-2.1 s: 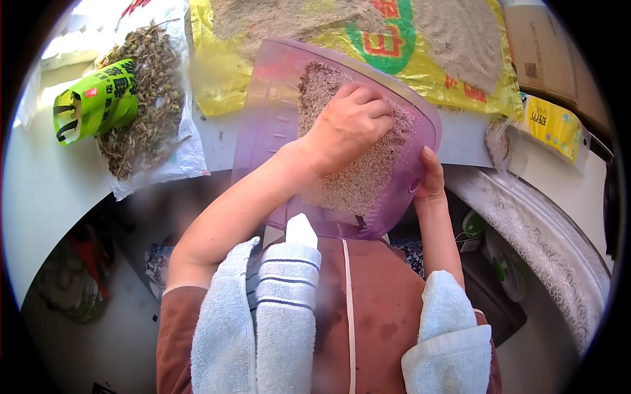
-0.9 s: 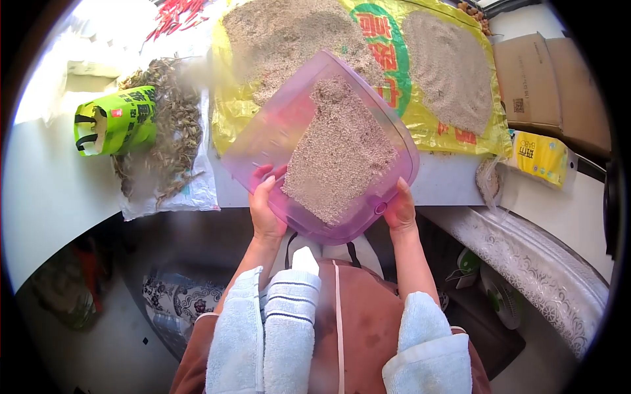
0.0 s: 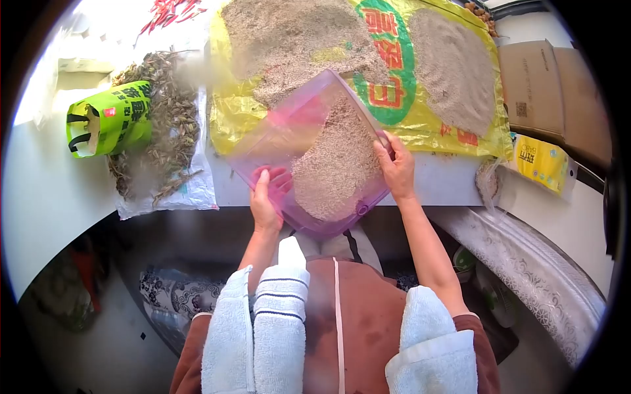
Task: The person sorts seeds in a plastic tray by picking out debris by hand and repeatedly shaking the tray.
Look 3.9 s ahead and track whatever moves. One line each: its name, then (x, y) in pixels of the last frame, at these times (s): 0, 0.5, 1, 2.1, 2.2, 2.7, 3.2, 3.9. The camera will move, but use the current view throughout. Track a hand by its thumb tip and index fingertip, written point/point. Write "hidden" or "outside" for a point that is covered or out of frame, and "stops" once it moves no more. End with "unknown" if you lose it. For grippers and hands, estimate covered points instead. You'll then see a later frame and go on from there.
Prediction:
translucent purple plastic tray with seeds: (315, 155) (311, 160) (316, 156) (333, 156) (312, 157) (299, 153) (307, 154) (324, 159)
left hand: (263, 171)/(268, 164) (269, 170)/(272, 164) (263, 158)/(269, 155) (265, 141)/(288, 140) (247, 139)/(273, 142) (234, 138)/(262, 141) (239, 138)/(265, 141) (252, 157)/(279, 156)
right hand: (376, 144)/(379, 133) (374, 145)/(376, 138) (375, 150)/(376, 142) (395, 147)/(384, 153) (382, 148)/(367, 151) (373, 145)/(357, 147) (377, 145)/(363, 146) (389, 140)/(377, 148)

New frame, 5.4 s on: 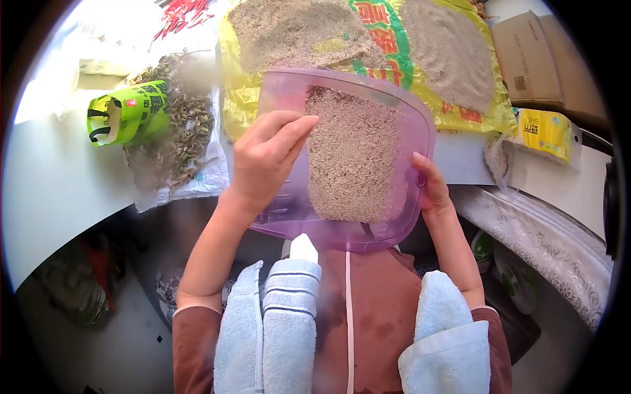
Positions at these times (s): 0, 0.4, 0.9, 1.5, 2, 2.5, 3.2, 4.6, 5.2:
translucent purple plastic tray with seeds: (342, 158) (338, 173) (340, 174) (336, 178) (341, 179) (344, 179) (350, 176) (372, 190) (352, 217)
left hand: (299, 132)/(304, 120) (340, 115)/(336, 109) (291, 107)/(292, 97) (284, 129)/(288, 113) (277, 153)/(283, 144) (288, 162)/(295, 155) (276, 156)/(268, 144) (305, 191)/(296, 169) (267, 243)/(272, 220)
right hand: (415, 155)/(397, 139) (410, 167)/(392, 144) (420, 174)/(398, 147) (419, 181)/(398, 152) (422, 185)/(406, 159) (425, 192)/(409, 167) (432, 192)/(415, 171) (452, 198)/(432, 181) (436, 235)/(419, 216)

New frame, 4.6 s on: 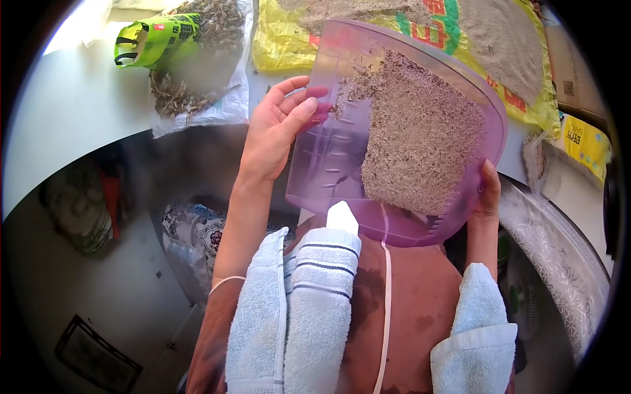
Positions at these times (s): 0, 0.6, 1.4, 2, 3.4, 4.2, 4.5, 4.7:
translucent purple plastic tray with seeds: (397, 134) (369, 161) (341, 202) (372, 213) (379, 209) (375, 208) stops
left hand: (314, 101)/(310, 81) (260, 155)/(272, 133) (252, 211)/(243, 178) (272, 214)/(289, 196) (298, 230)/(307, 201) (285, 224)/(286, 202) (303, 235)/(297, 205) (299, 247)/(295, 214)
right hand: (487, 164)/(466, 141) (462, 202)/(446, 177) (420, 249)/(408, 219) (453, 251)/(439, 225) (459, 247)/(444, 223) (454, 246)/(439, 221) stops

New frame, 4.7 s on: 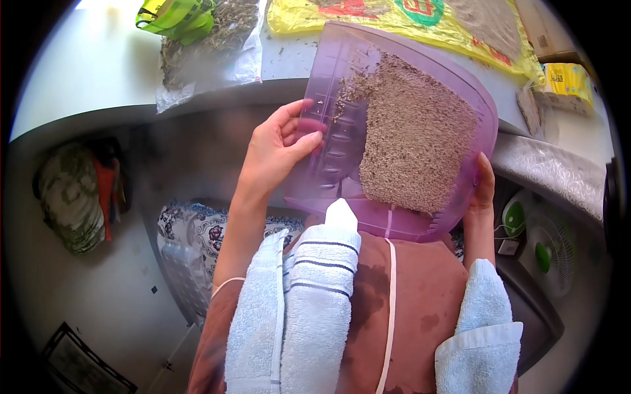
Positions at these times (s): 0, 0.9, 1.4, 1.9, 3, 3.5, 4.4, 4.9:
translucent purple plastic tray with seeds: (391, 134) (389, 99) (357, 68) (371, 18) (367, 7) (353, 10) (345, 17) (326, 14)
left hand: (319, 136)/(313, 107) (261, 141)/(288, 115) (291, 86)/(304, 71) (282, 8)/(300, 5) outside outside (288, 6)/(302, 12) (269, 16)/(289, 18)
right hand: (480, 154)/(457, 139) (469, 134)/(451, 116) (465, 75)/(436, 54) (452, 35)/(433, 21) (416, 20)/(411, 18) (400, 18)/(398, 17) (389, 26)/(389, 25) (373, 18)/(379, 14)

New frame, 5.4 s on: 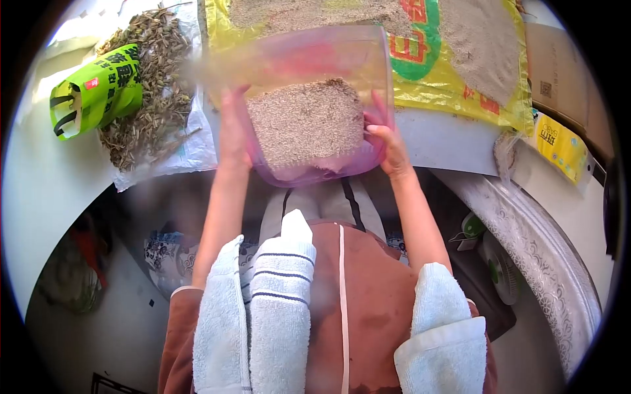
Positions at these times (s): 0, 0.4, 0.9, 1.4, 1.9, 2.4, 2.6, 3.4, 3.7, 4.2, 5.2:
translucent purple plastic tray with seeds: (305, 104) (321, 104) (311, 99) (317, 97) (331, 107) (341, 117) (323, 129) (340, 151) (320, 186) (314, 194) (313, 209)
left hand: (226, 93)/(255, 85) (240, 81)/(269, 81) (232, 81)/(261, 78) (237, 80)/(267, 76) (246, 99)/(277, 92) (261, 121)/(286, 108) (261, 144)/(270, 133) (160, 196)/(152, 183) (267, 122)/(278, 105) (274, 110)/(273, 99) (256, 158)/(257, 149)
right hand: (375, 129)/(374, 97) (377, 133)/(386, 101) (367, 129)/(375, 96) (380, 118)/(382, 90) (399, 125)/(388, 97) (408, 124)/(395, 95) (390, 122)/(377, 94) (455, 159)/(421, 128) (450, 185)/(405, 145) (449, 201)/(406, 154) (442, 219)/(401, 170)

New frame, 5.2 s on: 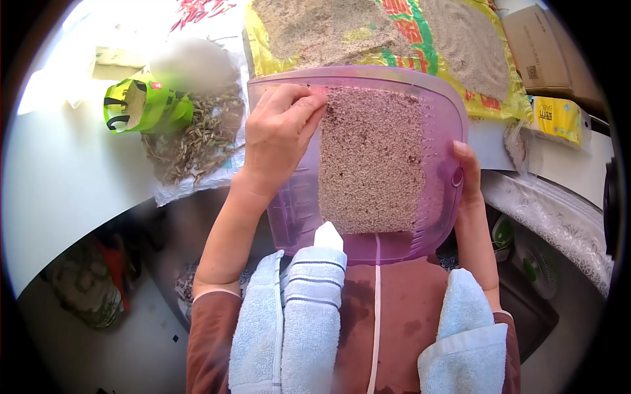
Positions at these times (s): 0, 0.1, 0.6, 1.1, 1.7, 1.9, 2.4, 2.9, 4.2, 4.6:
translucent purple plastic tray with seeds: (360, 164) (359, 164) (358, 168) (358, 170) (346, 173) (348, 176) (363, 191) (412, 226) (394, 271) (389, 271)
left hand: (319, 109)/(321, 99) (324, 111)/(325, 102) (296, 111)/(299, 98) (283, 124)/(286, 114) (272, 134)/(271, 127) (241, 130)/(245, 120) (299, 144)/(272, 114) (340, 194)/(339, 177) (323, 283)/(327, 264) (318, 300)/(317, 276)
right hand: (458, 142)/(420, 127) (457, 142)/(420, 127) (454, 148)/(418, 134) (451, 148)/(419, 138) (439, 148)/(405, 138) (439, 152)/(410, 143) (452, 185)/(424, 169) (486, 211)/(458, 195) (465, 270)/(442, 255) (459, 275)/(438, 255)

